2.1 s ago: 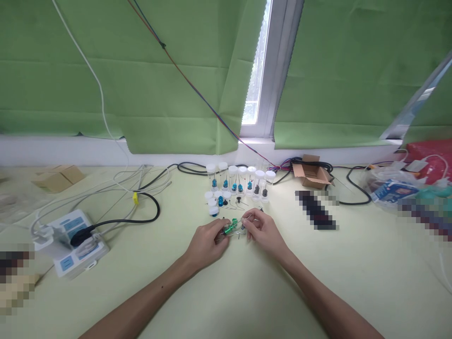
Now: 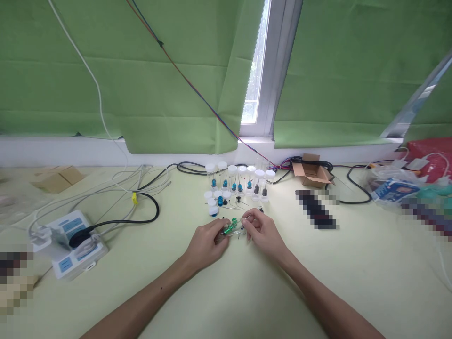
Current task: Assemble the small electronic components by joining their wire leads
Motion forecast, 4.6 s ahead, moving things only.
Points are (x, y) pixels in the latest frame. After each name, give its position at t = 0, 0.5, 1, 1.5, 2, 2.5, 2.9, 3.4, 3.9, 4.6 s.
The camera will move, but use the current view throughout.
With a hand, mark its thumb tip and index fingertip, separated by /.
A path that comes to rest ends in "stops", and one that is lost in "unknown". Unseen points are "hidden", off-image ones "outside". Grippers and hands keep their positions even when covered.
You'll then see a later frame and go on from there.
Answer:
right hand: (242, 219)/(243, 222) (242, 219)/(243, 223) (242, 219)/(244, 226) (242, 220)/(245, 228) (243, 221)/(248, 232) (241, 221)/(248, 231) (242, 221)/(249, 229) (242, 222)/(250, 231) stops

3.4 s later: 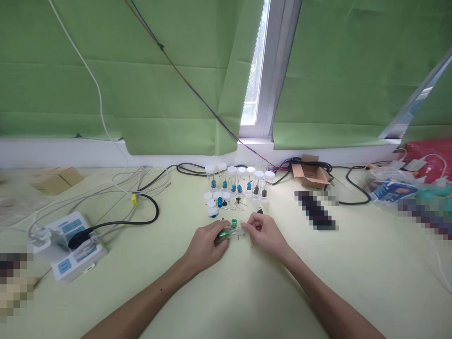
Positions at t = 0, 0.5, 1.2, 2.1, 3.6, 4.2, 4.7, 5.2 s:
right hand: (242, 223)/(250, 232) (241, 224)/(251, 233) (241, 226)/(252, 234) (240, 229)/(250, 236) (238, 231)/(251, 238) stops

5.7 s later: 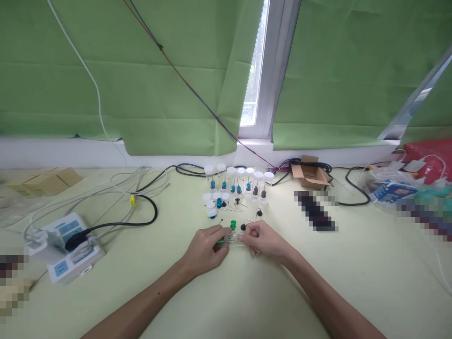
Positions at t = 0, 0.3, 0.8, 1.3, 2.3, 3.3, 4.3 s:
right hand: (235, 237)/(251, 244) (235, 237)/(251, 244) (235, 238)/(251, 244) (236, 233)/(249, 241) (236, 231)/(248, 239) (237, 225)/(247, 237) (242, 221)/(249, 237)

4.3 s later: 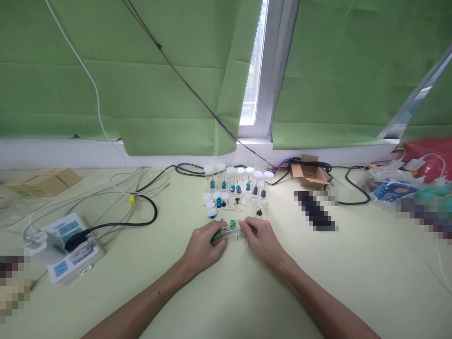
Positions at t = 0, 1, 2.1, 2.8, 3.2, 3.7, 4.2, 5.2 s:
right hand: (241, 221)/(248, 237) (241, 222)/(250, 236) (243, 222)/(246, 237) (244, 223)/(247, 239) (243, 223)/(247, 238) (243, 224)/(247, 238) (243, 224)/(247, 239) (248, 219)/(245, 222)

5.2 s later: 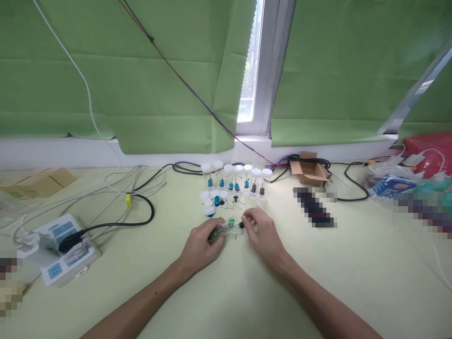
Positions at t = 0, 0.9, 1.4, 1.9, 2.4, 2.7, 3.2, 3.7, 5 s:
clear vial with white cap and green insert: (219, 231) (218, 228) (218, 227) (216, 226) (204, 222) (206, 224) (207, 225) (210, 224) (215, 228)
left hand: (221, 233)/(225, 223) (224, 228)/(222, 221) (224, 228)/(222, 222) (224, 227)/(220, 222) (207, 206)/(211, 212) (212, 211)/(214, 215) (219, 214)/(215, 222) (220, 217)/(216, 224) (225, 226)/(221, 224)
right hand: (246, 218)/(243, 220) (245, 226)/(240, 221) (246, 226)/(241, 227) (247, 224)/(243, 227) (247, 225)/(244, 228) (247, 225)/(244, 228) (242, 232)/(239, 232) (244, 230)/(241, 232) (246, 220)/(240, 225)

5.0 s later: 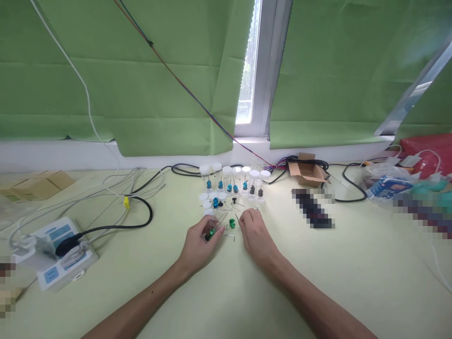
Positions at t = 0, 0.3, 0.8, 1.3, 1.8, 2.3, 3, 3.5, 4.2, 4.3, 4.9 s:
thin metal pin: (237, 218) (239, 216) (234, 217) (234, 221) (233, 223) (233, 223) (234, 222) (235, 222) (235, 223) stops

